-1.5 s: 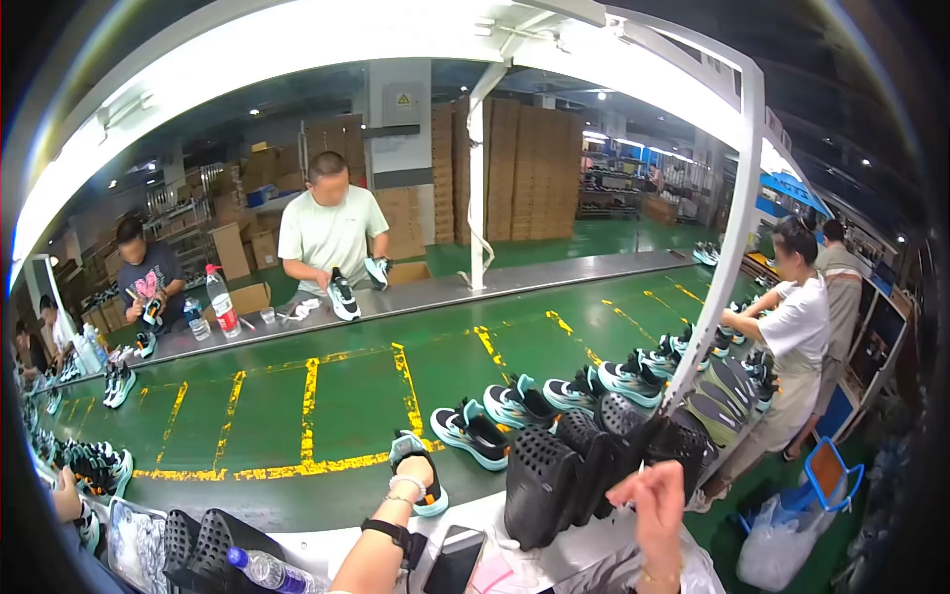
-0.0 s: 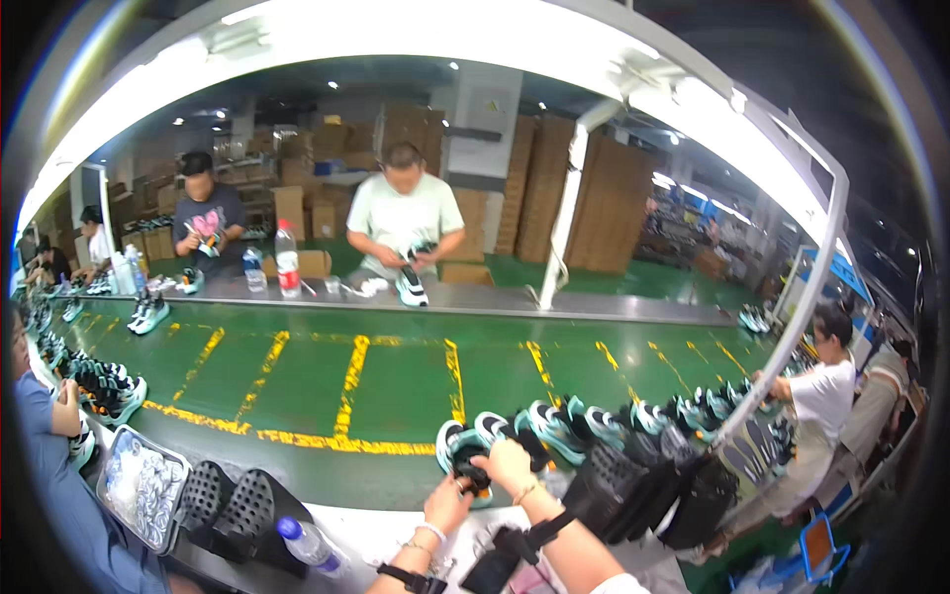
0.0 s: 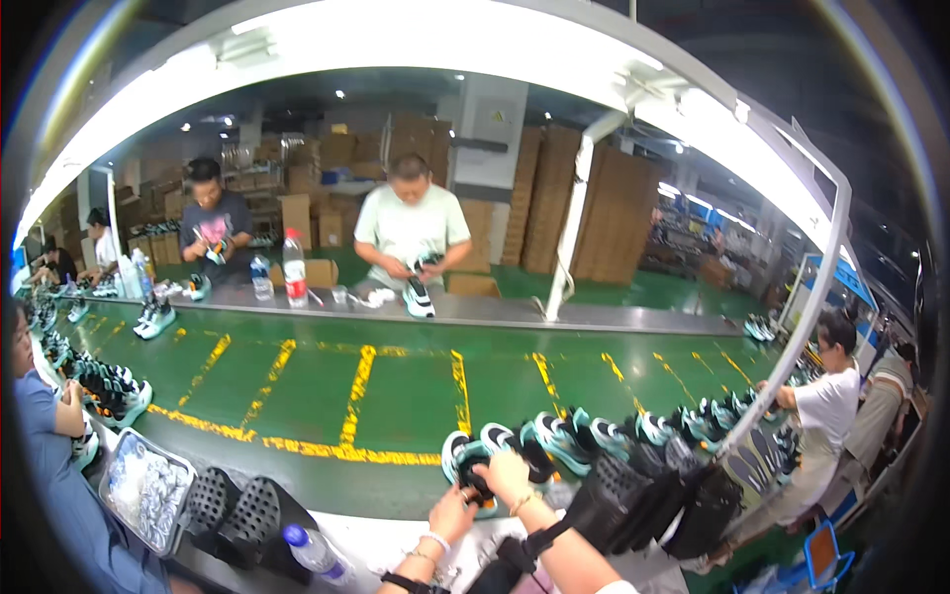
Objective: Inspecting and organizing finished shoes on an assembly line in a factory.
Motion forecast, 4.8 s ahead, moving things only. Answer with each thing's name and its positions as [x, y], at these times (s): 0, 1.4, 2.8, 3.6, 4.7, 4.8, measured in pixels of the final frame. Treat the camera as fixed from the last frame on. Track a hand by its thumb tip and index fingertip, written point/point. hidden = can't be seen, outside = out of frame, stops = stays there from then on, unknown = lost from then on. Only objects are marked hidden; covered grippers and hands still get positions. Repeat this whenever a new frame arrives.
black and mint sneaker: [466, 468] [443, 469] [443, 469] [430, 463] [445, 465] [445, 465]
black and mint sneaker: [517, 450] [496, 473] [487, 470] [485, 472] [494, 465] [494, 465]
black and mint sneaker: [560, 443] [560, 443] [560, 443] [560, 443] [522, 461] [525, 458]
black perforated insole: hidden hidden hidden [640, 475] [604, 465] [570, 469]
left hand: [476, 507]/[476, 494] [497, 505]/[490, 495] [489, 509]/[485, 499] [483, 475]/[456, 450] [543, 491]/[536, 480] [540, 492]/[531, 476]
right hand: [473, 468]/[494, 466] [655, 477]/[678, 462] [483, 469]/[486, 470] [648, 509]/[643, 499] [603, 480]/[632, 480] [567, 474]/[593, 474]

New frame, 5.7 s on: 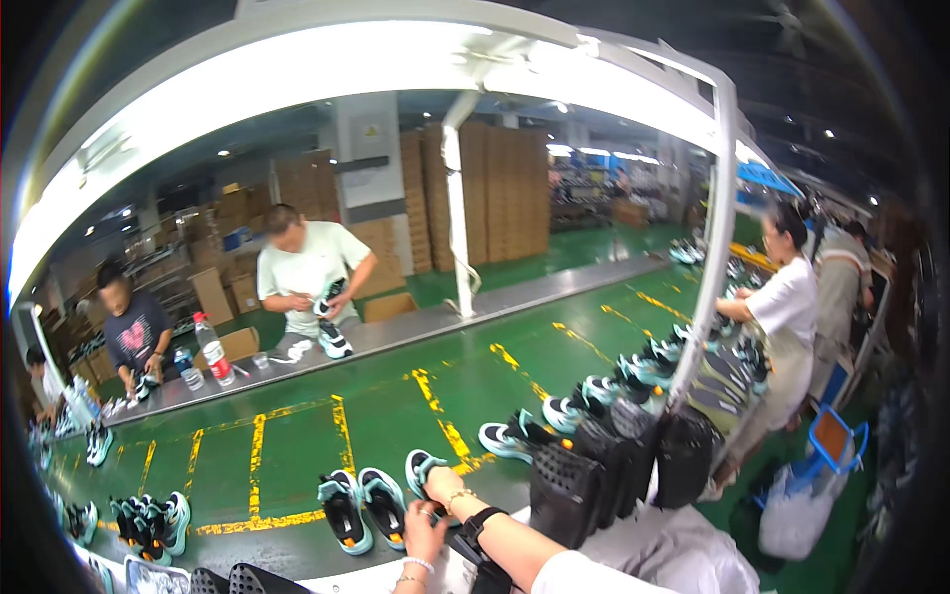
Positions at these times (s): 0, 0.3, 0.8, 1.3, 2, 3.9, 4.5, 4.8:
black and mint sneaker: [427, 481] [433, 476] [405, 491] stops
black and mint sneaker: [515, 437] [515, 437] [506, 441] [452, 479] [446, 475] [444, 496] stops
black perforated insole: hidden [601, 447] [594, 448] [567, 419] hidden hidden hidden hidden
left hand: [448, 520]/[438, 507] [421, 495]/[421, 481] [524, 477]/[532, 453] [463, 509]/[455, 501] [459, 518]/[448, 512] outside outside/[549, 593] outside
right hand: [428, 482]/[431, 482] [489, 515]/[485, 490] [587, 464]/[608, 443] [584, 449]/[596, 419] [445, 483]/[447, 482] [585, 581]/[594, 577] [571, 573]/[579, 569] [587, 575]/[594, 571]

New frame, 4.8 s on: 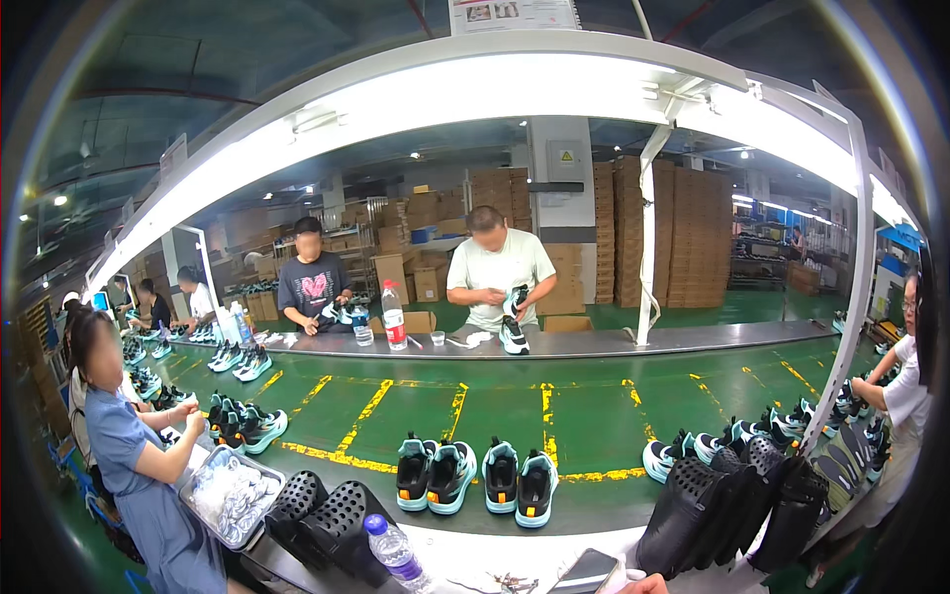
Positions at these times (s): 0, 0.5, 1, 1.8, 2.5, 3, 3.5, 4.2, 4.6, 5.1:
small white paper scrap: hidden hidden hidden hidden hidden [646, 588] [668, 587] hidden hidden hidden
right hand: outside outside outside [642, 593]/[647, 590] [660, 585]/[667, 585] [639, 581]/[654, 570] outside/[685, 582] outside/[718, 590] outside/[720, 587] outside

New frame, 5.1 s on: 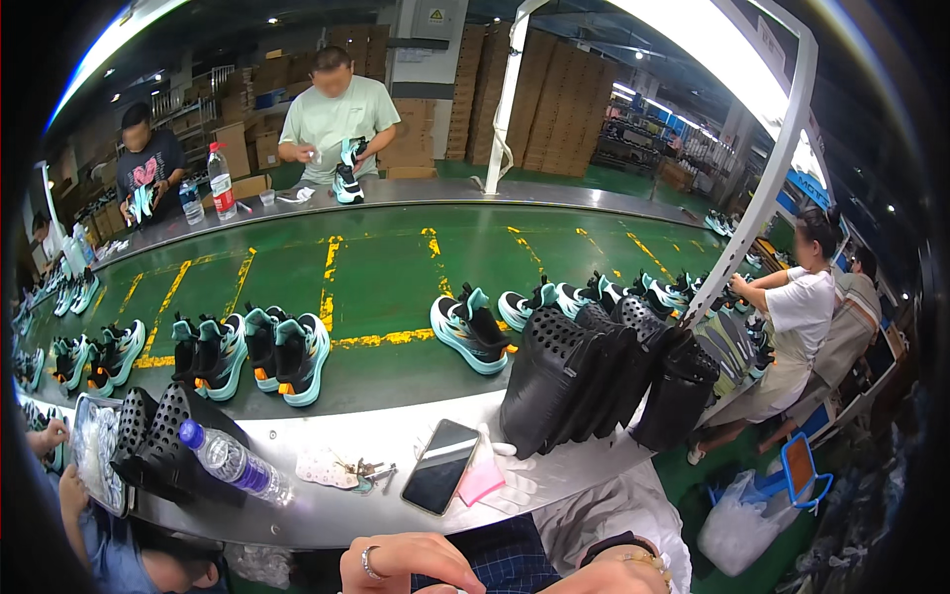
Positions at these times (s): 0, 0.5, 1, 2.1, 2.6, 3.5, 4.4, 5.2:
black and mint sneaker: [471, 330] [471, 330] [471, 330] [471, 330] [471, 330] [471, 330] [471, 330] [443, 339]
left hand: [458, 592]/[471, 585] [455, 593]/[466, 569] [493, 572]/[486, 537] [542, 553]/[535, 524] [563, 551]/[563, 520] [572, 530]/[574, 499] [511, 398]/[508, 389] [479, 370]/[455, 367]
right hand: outside outside [491, 540]/[537, 527] [552, 519]/[595, 512] [573, 516]/[619, 509] [578, 500]/[608, 492] [663, 441]/[676, 432] [669, 368]/[677, 366]

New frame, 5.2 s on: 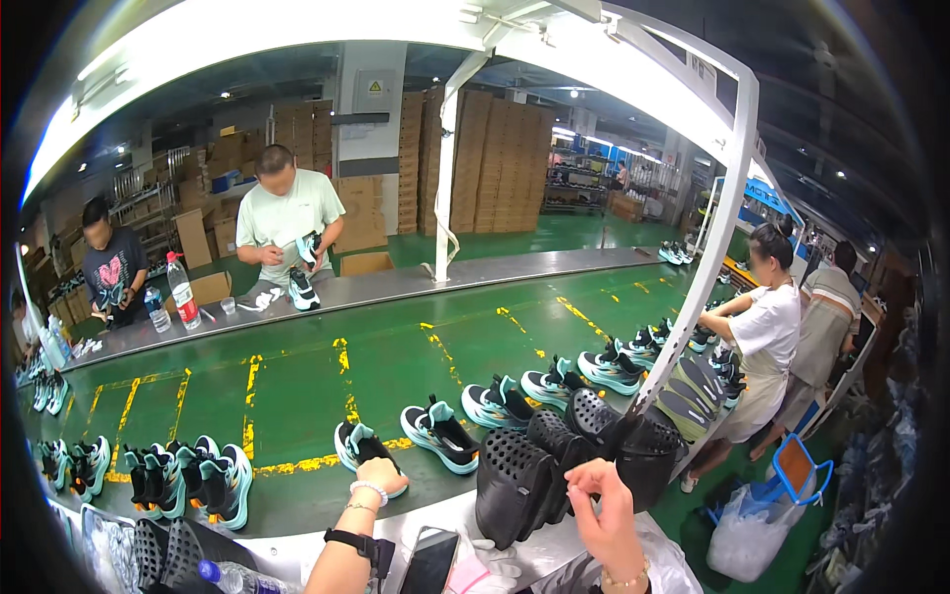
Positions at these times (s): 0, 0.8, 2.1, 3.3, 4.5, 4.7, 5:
black and mint sneaker: [367, 454] [379, 470] [382, 468] [383, 455] [383, 455] [376, 440] [376, 457]
black and mint sneaker: [441, 435] [441, 435] [441, 435] [443, 436] [409, 443] stops
black perforated insole: [512, 472] [483, 436] [388, 472] hidden hidden hidden hidden
left hand: [408, 480]/[386, 477] [411, 506]/[394, 489] [379, 479]/[347, 453] [458, 452]/[448, 430] [426, 488]/[413, 476] [405, 472]/[399, 460] [494, 446]/[490, 423]
right hand: [576, 486]/[584, 485] [487, 459]/[535, 454] [437, 486]/[441, 471] [599, 456]/[621, 437] [407, 451]/[410, 452] [437, 462]/[440, 447] [574, 432]/[601, 430]

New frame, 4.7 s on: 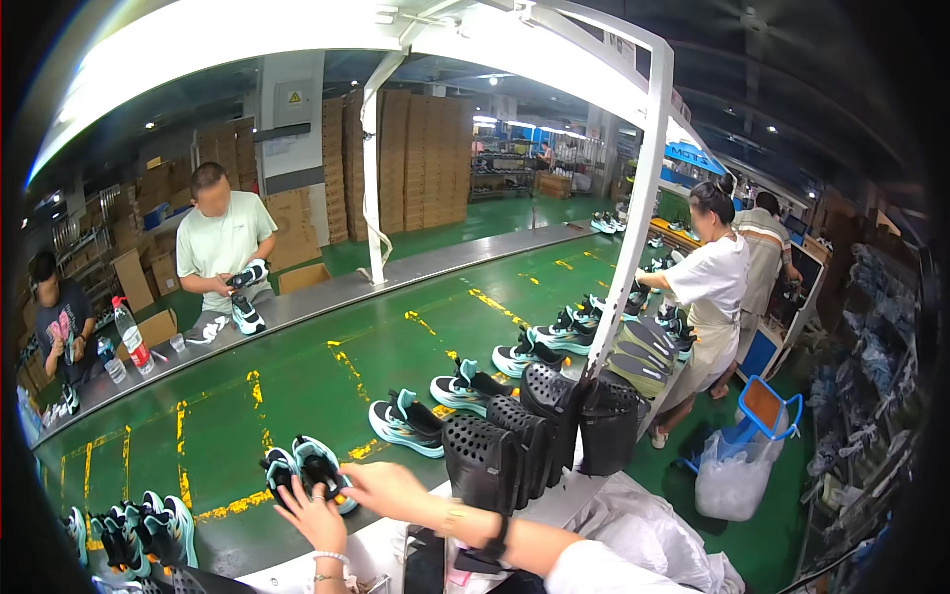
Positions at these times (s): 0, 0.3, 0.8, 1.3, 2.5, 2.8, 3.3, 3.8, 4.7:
black and mint sneaker: [282, 475] [278, 495] [278, 495] [278, 495] [278, 495] [278, 495] [278, 495] [278, 495] hidden
black and mint sneaker: [408, 423] [408, 423] [399, 428] [368, 457] [340, 457] stops
black and mint sneaker: [469, 389] [469, 389] [469, 389] [469, 389] [469, 389] [455, 395] [409, 435] [372, 456] [404, 462]
black perforated insole: [475, 457] [471, 448] [473, 400] [371, 457] hidden hidden hidden hidden hidden
black perforated insole: hidden hidden hidden hidden [520, 414] [522, 419] [539, 381] [373, 454] hidden
left hand: [330, 501]/[321, 489] [413, 460]/[405, 436] [426, 450]/[415, 439] [380, 489]/[367, 479] [409, 441]/[410, 424] [449, 431]/[462, 407] [414, 470]/[399, 462] [389, 485]/[380, 475] [373, 484]/[367, 471]
right hand: [348, 490]/[350, 473] [483, 440]/[517, 432] [481, 414]/[521, 400] [373, 460]/[395, 446] [540, 417]/[544, 404] [529, 435]/[538, 415] [546, 415]/[566, 388] [368, 459]/[380, 448] [413, 515]/[416, 510]

